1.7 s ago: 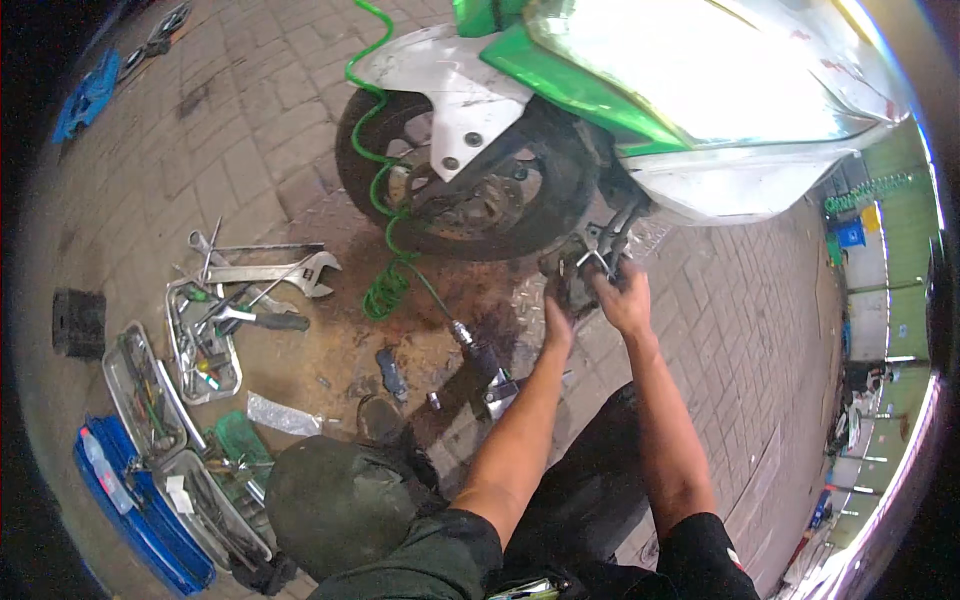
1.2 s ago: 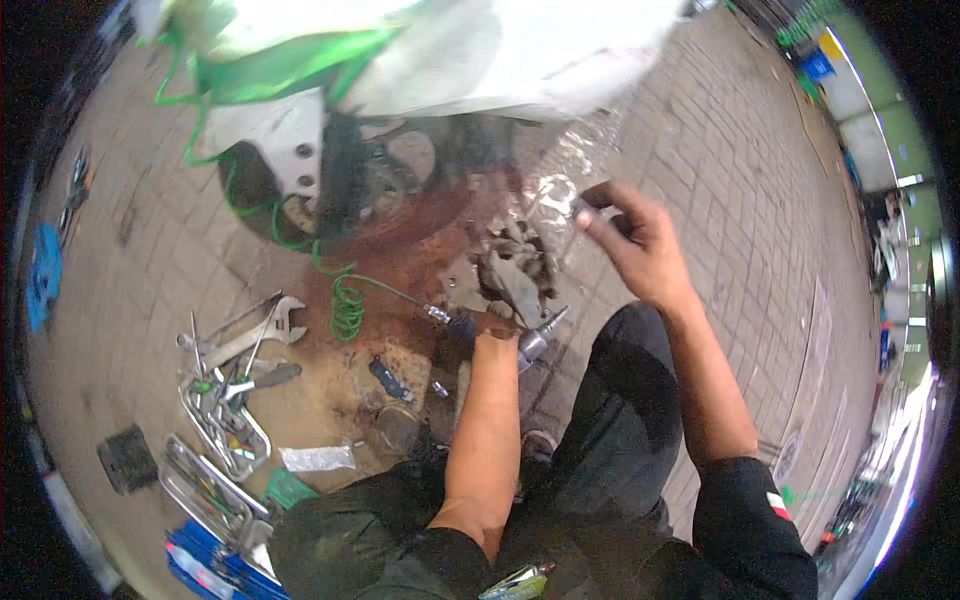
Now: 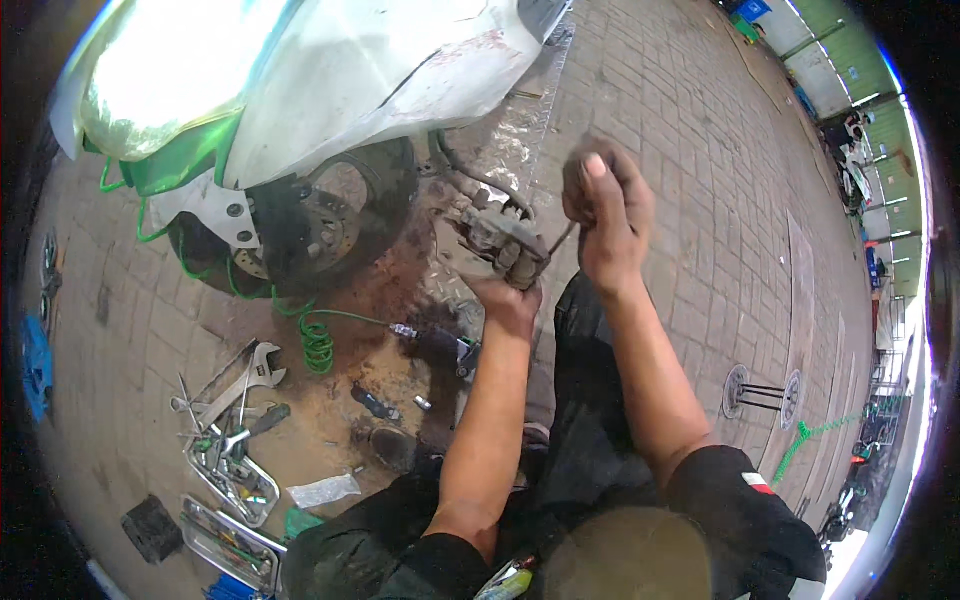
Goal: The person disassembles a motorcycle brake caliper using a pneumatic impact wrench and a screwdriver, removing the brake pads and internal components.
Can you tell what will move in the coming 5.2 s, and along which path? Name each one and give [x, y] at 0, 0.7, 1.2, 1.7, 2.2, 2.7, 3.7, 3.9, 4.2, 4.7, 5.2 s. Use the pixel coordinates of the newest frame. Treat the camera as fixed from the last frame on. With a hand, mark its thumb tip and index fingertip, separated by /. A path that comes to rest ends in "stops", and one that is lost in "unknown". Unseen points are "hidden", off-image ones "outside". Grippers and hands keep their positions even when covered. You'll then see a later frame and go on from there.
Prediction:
brake caliper: [502, 243] [503, 217] [504, 226] [482, 229] [480, 215] [489, 217] [479, 231] [476, 226] [478, 231] [476, 237] [446, 223]
L-shaped hex key: [562, 240] [593, 191] [580, 206] [556, 218] [551, 203] [570, 189] [552, 200] [556, 187] [558, 195] [549, 207] [531, 225]
left hand: [471, 240]/[490, 209] [436, 216]/[472, 194] [444, 218]/[474, 201] [432, 206]/[460, 194] [422, 201]/[454, 191] [433, 209]/[461, 188] [419, 234]/[440, 203] [414, 237]/[438, 200] [418, 240]/[438, 202] [426, 246]/[438, 212] [420, 207]/[453, 194]
right hand: [601, 163]/[586, 166] [654, 142]/[618, 137] [616, 145]/[609, 159] [589, 172]/[577, 168] [595, 165]/[583, 153] [612, 146]/[593, 145] [600, 144]/[584, 146] [609, 139]/[591, 144] [606, 148]/[592, 158] [590, 152]/[573, 156] [576, 186]/[550, 171]

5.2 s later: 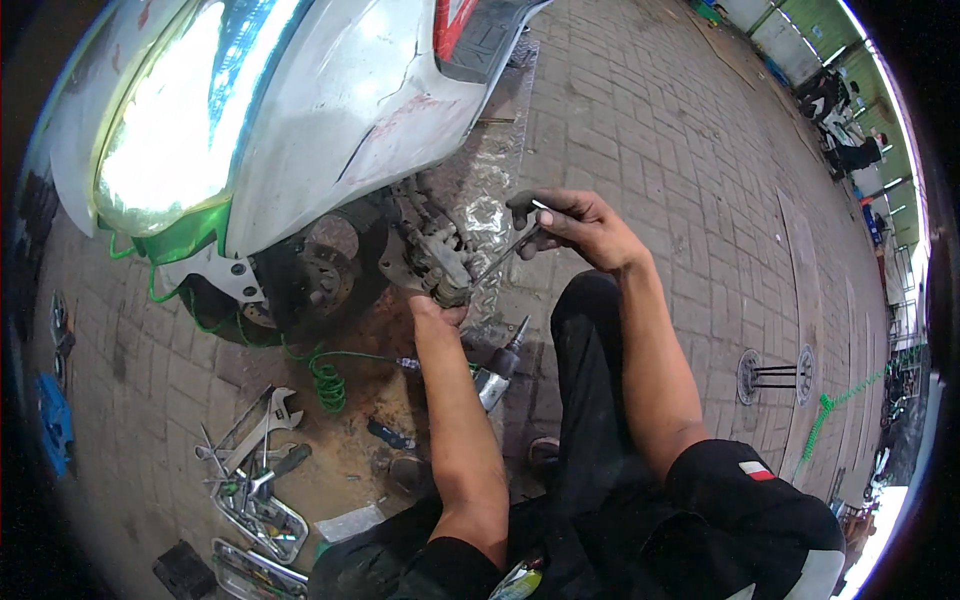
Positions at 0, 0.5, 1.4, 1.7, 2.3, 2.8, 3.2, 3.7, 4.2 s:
brake caliper: [435, 258] [438, 258] [470, 245] [476, 256] [450, 257] [438, 255] [473, 266] [456, 259] [450, 250]
L-shaped hex key: [507, 250] [503, 230] [536, 222] [544, 222] [501, 246] [501, 227] [534, 224] [523, 225] [506, 233]
left hand: [409, 247]/[438, 230] [391, 255]/[416, 225] [421, 252]/[448, 225] [432, 255]/[455, 246] [431, 250]/[447, 225] [422, 278]/[410, 257] [490, 272]/[436, 268] [420, 274]/[412, 257] [404, 271]/[408, 259]
right hand: [541, 209]/[517, 197] [541, 186]/[523, 172] [574, 159]/[567, 175] [573, 172]/[563, 184] [541, 193]/[518, 183] [526, 173]/[521, 179] [571, 177]/[549, 181] [562, 167]/[548, 181] [548, 179]/[539, 185]

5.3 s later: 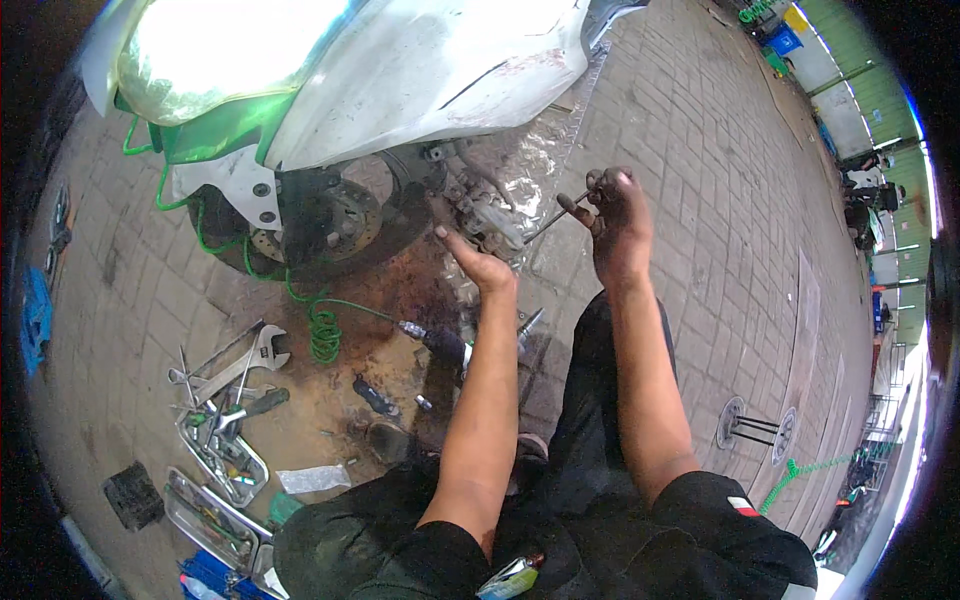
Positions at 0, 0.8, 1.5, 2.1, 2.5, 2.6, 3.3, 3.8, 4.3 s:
brake caliper: [489, 223] [493, 228] [498, 234] [483, 231] [478, 230] [474, 226] [463, 227] [499, 238] [490, 229]
L-shaped hex key: [559, 216] [569, 218] [586, 224] [567, 213] [563, 227] [562, 215] [552, 217] [586, 229] [574, 227]
left hand: [437, 232]/[432, 220] [447, 242]/[450, 219] [449, 243]/[446, 232] [435, 241]/[430, 235] [435, 244]/[426, 237] [434, 241]/[421, 237] [421, 243]/[421, 222] [445, 244]/[446, 233] [425, 232]/[426, 218]
right hand: [614, 171]/[601, 163] [625, 175]/[617, 180] [642, 172]/[624, 171] [622, 169]/[610, 170] [630, 171]/[596, 173] [620, 170]/[587, 173] [602, 183]/[582, 187] [644, 187]/[628, 192] [619, 184]/[600, 189]

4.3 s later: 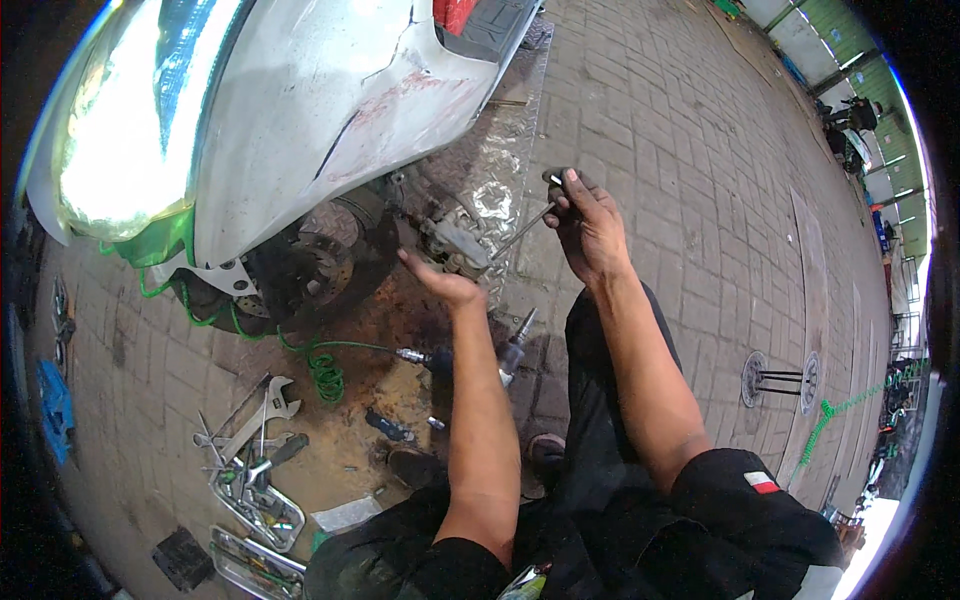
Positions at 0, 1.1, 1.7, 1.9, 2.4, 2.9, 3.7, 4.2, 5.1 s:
brake caliper: [454, 243] [409, 262] [435, 263] [434, 270] [373, 297] [409, 288] [471, 277] [461, 289] [480, 280]
L-shaped hex key: [528, 226] [528, 233] [489, 281] [505, 262] [545, 215] [450, 328] [490, 387] stops
left hand: [388, 262]/[391, 245] [360, 271]/[379, 241] [369, 257]/[393, 237] [371, 258]/[389, 240] [327, 300]/[345, 266] [357, 287]/[403, 253] [431, 280]/[445, 248] [411, 304]/[441, 257] [490, 309]/[484, 273]
right hand: [567, 170]/[549, 179] [584, 159]/[571, 171] [473, 296]/[482, 282] [462, 308]/[473, 293] [557, 211]/[562, 207] [463, 335]/[451, 319] [482, 318]/[495, 285] [494, 343]/[519, 323] [526, 318]/[536, 267]

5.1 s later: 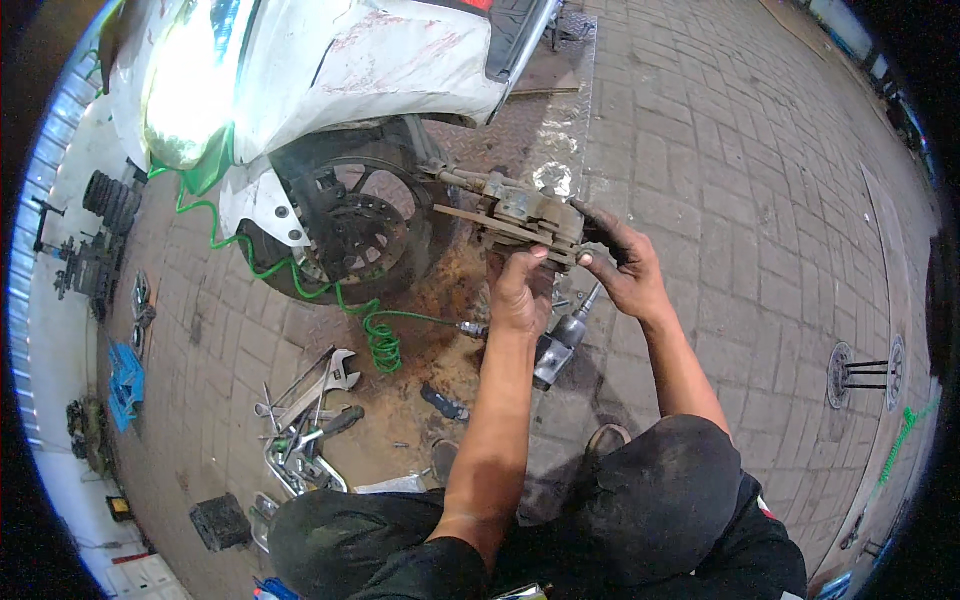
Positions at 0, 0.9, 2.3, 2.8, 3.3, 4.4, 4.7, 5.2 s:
brake caliper: [525, 222] [506, 255] [371, 221] [373, 193] [375, 214] [351, 270] [370, 293] [483, 274]
yellow and black flathead screwdriver: hidden hidden [290, 482] [290, 482] [291, 492] [317, 474] [444, 408] [629, 354]
left hand: [535, 249]/[532, 220] [536, 308]/[468, 241] [387, 305]/[382, 246] [417, 264]/[353, 193] [415, 280]/[345, 197] [368, 334]/[342, 264] [373, 343]/[356, 268] [504, 299]/[500, 257]
right hand: [575, 261]/[579, 206] [526, 394]/[503, 390] [347, 490]/[328, 481] [316, 501]/[298, 492] [316, 502]/[309, 497] [318, 465]/[314, 440] [448, 408]/[458, 387] [594, 373]/[603, 339]

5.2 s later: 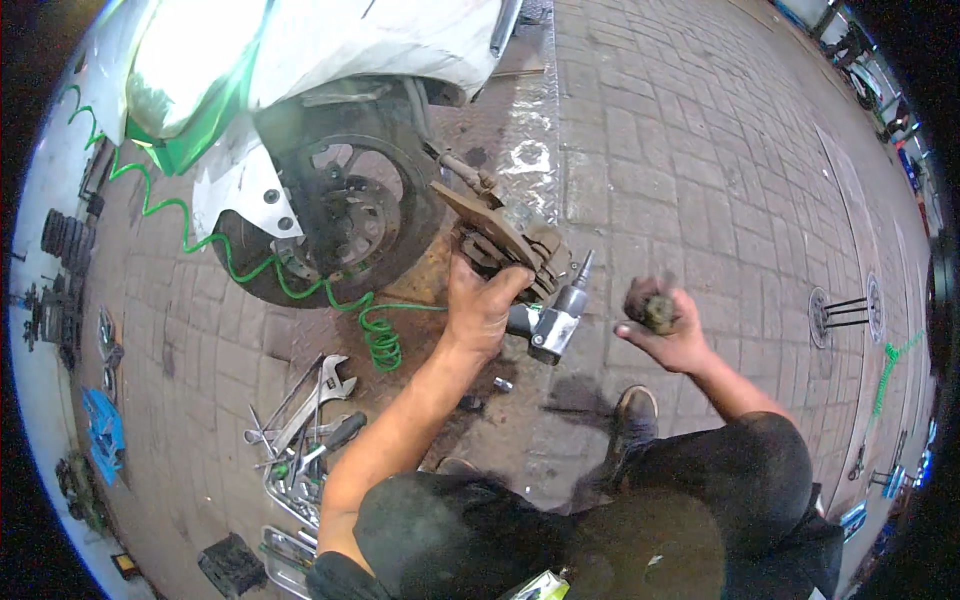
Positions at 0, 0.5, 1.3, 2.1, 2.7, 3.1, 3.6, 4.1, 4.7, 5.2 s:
brake caliper: [507, 244] [507, 228] [518, 218] [472, 218] [505, 214] [505, 204] [525, 219] [528, 219] [544, 212] [536, 214]
yellow and black flathead screwdriver: [657, 307] [596, 242] [643, 291] [621, 286] [630, 268] [614, 277] [643, 279] [641, 269] [645, 252] [623, 243]
left hand: [534, 268]/[522, 226] [547, 253]/[523, 221] [545, 244]/[504, 204] [457, 226]/[469, 205] [525, 233]/[468, 172] [533, 220]/[470, 168] [497, 227]/[493, 171] [489, 226]/[490, 167] [466, 199]/[504, 163] [460, 211]/[503, 172]
right hand: [622, 333]/[626, 298] [560, 283]/[567, 223] [663, 306]/[637, 278] [639, 289]/[613, 289] [642, 278]/[619, 275] [626, 287]/[604, 268] [655, 283]/[625, 276] [654, 272]/[623, 267] [616, 279]/[621, 256] [598, 261]/[594, 244]

